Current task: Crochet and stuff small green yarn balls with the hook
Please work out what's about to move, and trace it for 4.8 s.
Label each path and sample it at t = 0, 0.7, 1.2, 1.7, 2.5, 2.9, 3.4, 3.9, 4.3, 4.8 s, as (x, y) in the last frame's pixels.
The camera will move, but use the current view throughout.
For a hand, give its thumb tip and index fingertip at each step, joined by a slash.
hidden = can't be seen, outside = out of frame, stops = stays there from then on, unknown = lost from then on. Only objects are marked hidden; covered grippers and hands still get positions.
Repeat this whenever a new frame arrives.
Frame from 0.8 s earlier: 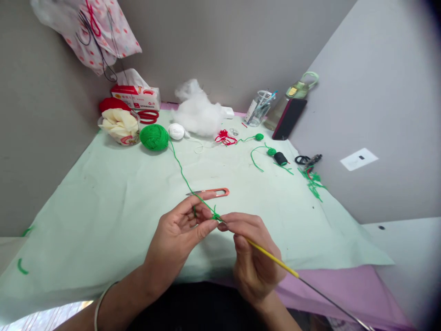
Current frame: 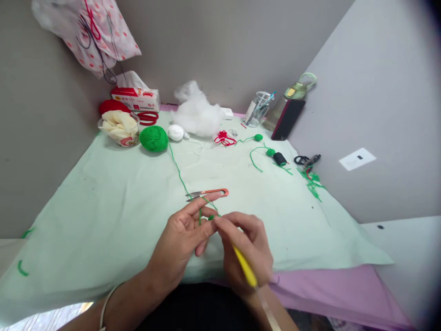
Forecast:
yellow-handled crochet hook: (245, 266) (243, 191) (216, 169) (203, 185) (205, 186) (202, 180) (205, 181) (209, 181) stops
small green crochet piece: (212, 219) (204, 195) (200, 163) (196, 164) (196, 168) (194, 166) (197, 169) (200, 171) (201, 173) (198, 169)
left hand: (224, 217)/(224, 196) (210, 182)/(210, 185) (205, 155)/(201, 158) (204, 174)/(197, 172) (199, 179)/(194, 177) (199, 170)/(200, 173) (199, 164)/(198, 173) (200, 171)/(199, 172) stops
right hand: (225, 229)/(217, 220) (208, 197)/(208, 200) (202, 154)/(206, 164) (201, 157)/(206, 171) (196, 162)/(202, 175) (204, 156)/(207, 168) (201, 174)/(194, 178) (205, 168)/(198, 168) (202, 170)/(201, 171) (202, 170)/(201, 171)

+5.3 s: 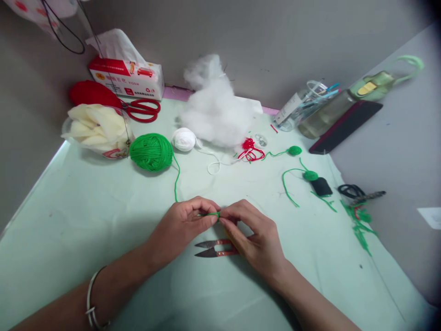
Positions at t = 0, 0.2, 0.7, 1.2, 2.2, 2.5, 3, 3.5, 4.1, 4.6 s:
yellow-handled crochet hook: (234, 244) (235, 245) (234, 248) (233, 251) (235, 250) (234, 252) (226, 229) (242, 222) (233, 221) (236, 222)
left hand: (219, 216)/(219, 218) (218, 216)/(217, 221) (219, 216)/(218, 220) (218, 218)/(219, 223) (216, 216)/(213, 212) (220, 218)/(212, 213) (216, 216)/(205, 210) (214, 209)/(202, 207) (222, 217)/(206, 215) (214, 210)/(200, 210)
right hand: (225, 219)/(219, 220) (227, 220)/(217, 220) (226, 221)/(221, 226) (219, 225)/(220, 223) (225, 222)/(222, 228) (224, 222)/(220, 230) (234, 218)/(232, 228) (268, 190)/(261, 202) (224, 224)/(221, 215) (259, 207)/(258, 222)

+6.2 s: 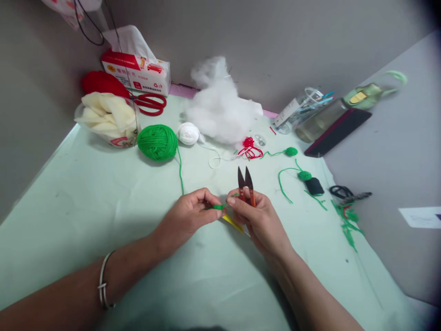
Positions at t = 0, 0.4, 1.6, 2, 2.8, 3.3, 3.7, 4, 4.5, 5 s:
yellow-handled crochet hook: (232, 222) (232, 225) (232, 227) (230, 219) (231, 222) (263, 238) (311, 279) outside outside (369, 235)
small green crochet piece: (218, 208) (217, 206) (218, 206) (212, 197) (214, 199) (214, 195) (251, 232) (293, 295) (330, 276) (313, 215)
orange thread snips: (246, 188) (262, 181) (247, 194) (239, 198) (238, 187) (234, 184) stops
left hand: (226, 211)/(218, 210) (225, 209)/(219, 208) (223, 207)/(220, 208) (220, 198)/(215, 202) (222, 199)/(216, 203) (217, 193)/(213, 193) (250, 224)/(244, 217) (297, 290)/(266, 246) unknown
right hand: (225, 199)/(230, 205) (244, 184)/(245, 196) (237, 194)/(236, 200) (242, 199)/(238, 210) (247, 187)/(240, 183) (236, 225)/(225, 212) (267, 254)/(268, 235) (285, 299)/(299, 298) (339, 292)/(316, 268) (334, 216)/(313, 200)

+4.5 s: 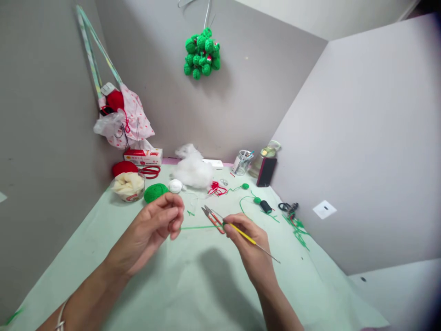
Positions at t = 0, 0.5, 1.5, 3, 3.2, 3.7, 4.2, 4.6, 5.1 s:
yellow-handled crochet hook: (243, 235) (236, 208) (229, 205) (225, 208) (230, 202) (229, 203) (233, 203) (233, 209) (237, 214)
small green crochet piece: (225, 224) (220, 206) (209, 200) (209, 202) (209, 205) (210, 208) (221, 208) (215, 212) (216, 209)
left hand: (182, 207)/(182, 207) (180, 197)/(186, 199) (209, 199)/(205, 189) (208, 201)/(209, 194) (208, 199)/(205, 192) (211, 200)/(200, 189) (200, 197)/(203, 197) (195, 185)/(193, 200) (193, 197)/(192, 205)
right hand: (224, 226)/(223, 225) (221, 203)/(223, 202) (217, 200)/(213, 197) (211, 203)/(212, 199) (215, 203)/(213, 199) (219, 202)/(213, 199) (220, 202)/(223, 204) (217, 209)/(220, 210) (219, 207)/(222, 206)

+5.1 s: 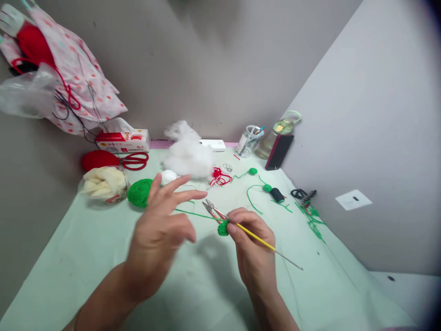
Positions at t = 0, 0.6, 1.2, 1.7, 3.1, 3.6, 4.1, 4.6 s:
yellow-handled crochet hook: (256, 237) (239, 241) (237, 235) (246, 223) (250, 247) (234, 264) (245, 221) (242, 263)
small green crochet piece: (223, 228) (212, 224) (210, 226) (208, 224) (208, 229) (208, 237) (210, 230) (205, 229)
left hand: (185, 219)/(187, 229) (214, 217)/(214, 202) (211, 222)/(214, 209) (207, 218)/(206, 200) (207, 218)/(212, 207) (211, 222)/(214, 209) (211, 223)/(212, 206) (207, 225)/(203, 202)
right hand: (227, 224)/(231, 223) (215, 227)/(217, 225) (213, 226)/(218, 224) (233, 217)/(222, 216) (226, 233)/(213, 227) (218, 234)/(207, 228) (227, 219)/(219, 220) (218, 244)/(204, 233)

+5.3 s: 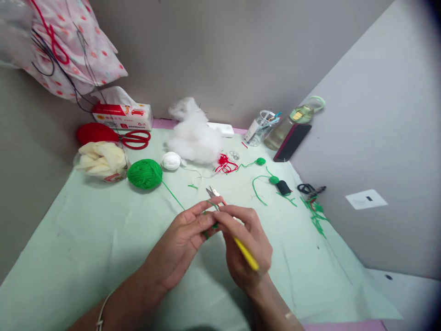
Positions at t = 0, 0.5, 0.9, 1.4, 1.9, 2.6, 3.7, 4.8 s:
yellow-handled crochet hook: (245, 253) (261, 211) (274, 223) (231, 269) (258, 240) (259, 208) (260, 226) (267, 240)
left hand: (218, 209)/(222, 197) (221, 215)/(218, 190) (219, 213)/(218, 193) (221, 216)/(217, 191) (220, 213)/(216, 191) (218, 213)/(218, 194) (218, 215)/(216, 193) (215, 216)/(214, 193)
right hand: (227, 224)/(214, 217) (241, 209)/(230, 209) (245, 217)/(232, 216) (224, 230)/(209, 224) (227, 222)/(215, 219) (245, 206)/(233, 210) (232, 217)/(220, 215) (235, 227)/(222, 220)

